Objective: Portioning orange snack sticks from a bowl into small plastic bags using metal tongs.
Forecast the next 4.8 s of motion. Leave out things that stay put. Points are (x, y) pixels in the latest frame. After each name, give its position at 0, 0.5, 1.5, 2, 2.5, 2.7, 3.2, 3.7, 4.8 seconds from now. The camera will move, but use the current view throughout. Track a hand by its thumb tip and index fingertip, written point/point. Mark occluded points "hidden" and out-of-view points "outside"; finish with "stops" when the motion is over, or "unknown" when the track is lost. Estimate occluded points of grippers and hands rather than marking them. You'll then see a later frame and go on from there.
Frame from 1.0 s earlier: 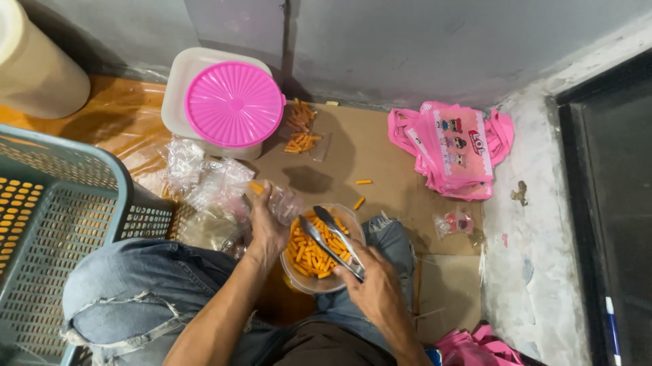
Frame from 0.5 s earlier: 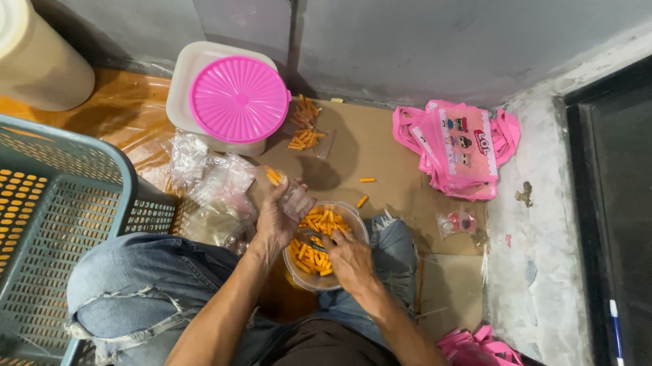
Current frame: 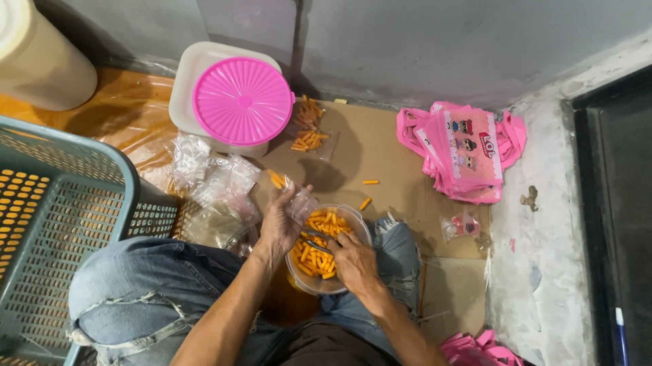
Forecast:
metal tongs with black grips: (320, 242) (349, 243) (341, 251) (335, 246) (337, 252) (356, 260) (334, 231) (366, 260) (361, 257)
small clear plastic bag with snack sticks: (292, 196) (294, 193) (314, 202) (315, 204) (306, 203) (281, 196) (284, 197) (287, 195) (300, 200)
left hand: (295, 184)/(286, 181) (299, 189)/(291, 181) (294, 196)/(333, 201) (288, 199)/(336, 203) (307, 194)/(319, 196) (282, 179)/(290, 188) (284, 178)/(291, 183) (254, 182)/(289, 178) (299, 191)/(312, 189)
right hand: (333, 254)/(329, 246) (355, 271)/(362, 245) (349, 280)/(361, 249) (339, 275)/(354, 241) (344, 280)/(354, 249) (363, 280)/(367, 251) (351, 249)/(348, 233) (376, 287)/(381, 260) (370, 284)/(378, 251)

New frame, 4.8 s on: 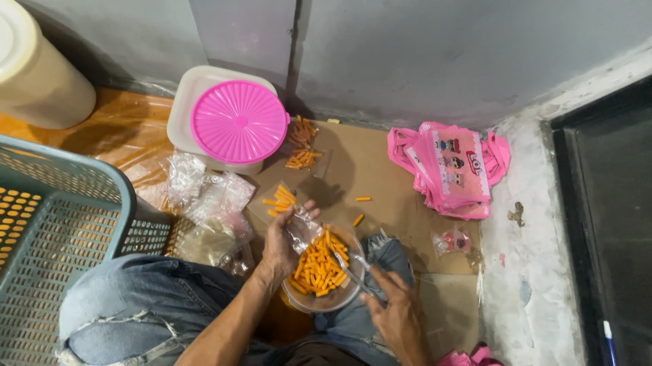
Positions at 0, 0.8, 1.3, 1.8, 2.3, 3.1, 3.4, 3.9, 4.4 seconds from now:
metal tongs with black grips: (352, 270) (336, 253) (344, 257) (343, 251) (345, 254) (334, 259) (324, 255) (334, 252) (339, 252)
orange snack stick: hidden hidden hidden hidden hidden (306, 229) (297, 224) (289, 219) (288, 218)
left hand: (291, 205)/(304, 204) (287, 199)/(295, 205) (283, 200)/(286, 206) (283, 200)/(285, 207) (285, 200)/(289, 206) (289, 202)/(297, 207) (294, 208)/(299, 209) (285, 201)/(288, 203) (285, 201)/(286, 202)
right hand: (361, 297)/(369, 264) (340, 271)/(351, 261) (351, 278)/(357, 263) (348, 270)/(353, 259) (353, 270)/(359, 257) (353, 289)/(351, 261) (333, 288)/(342, 250) (339, 270)/(349, 265) (348, 273)/(352, 251)

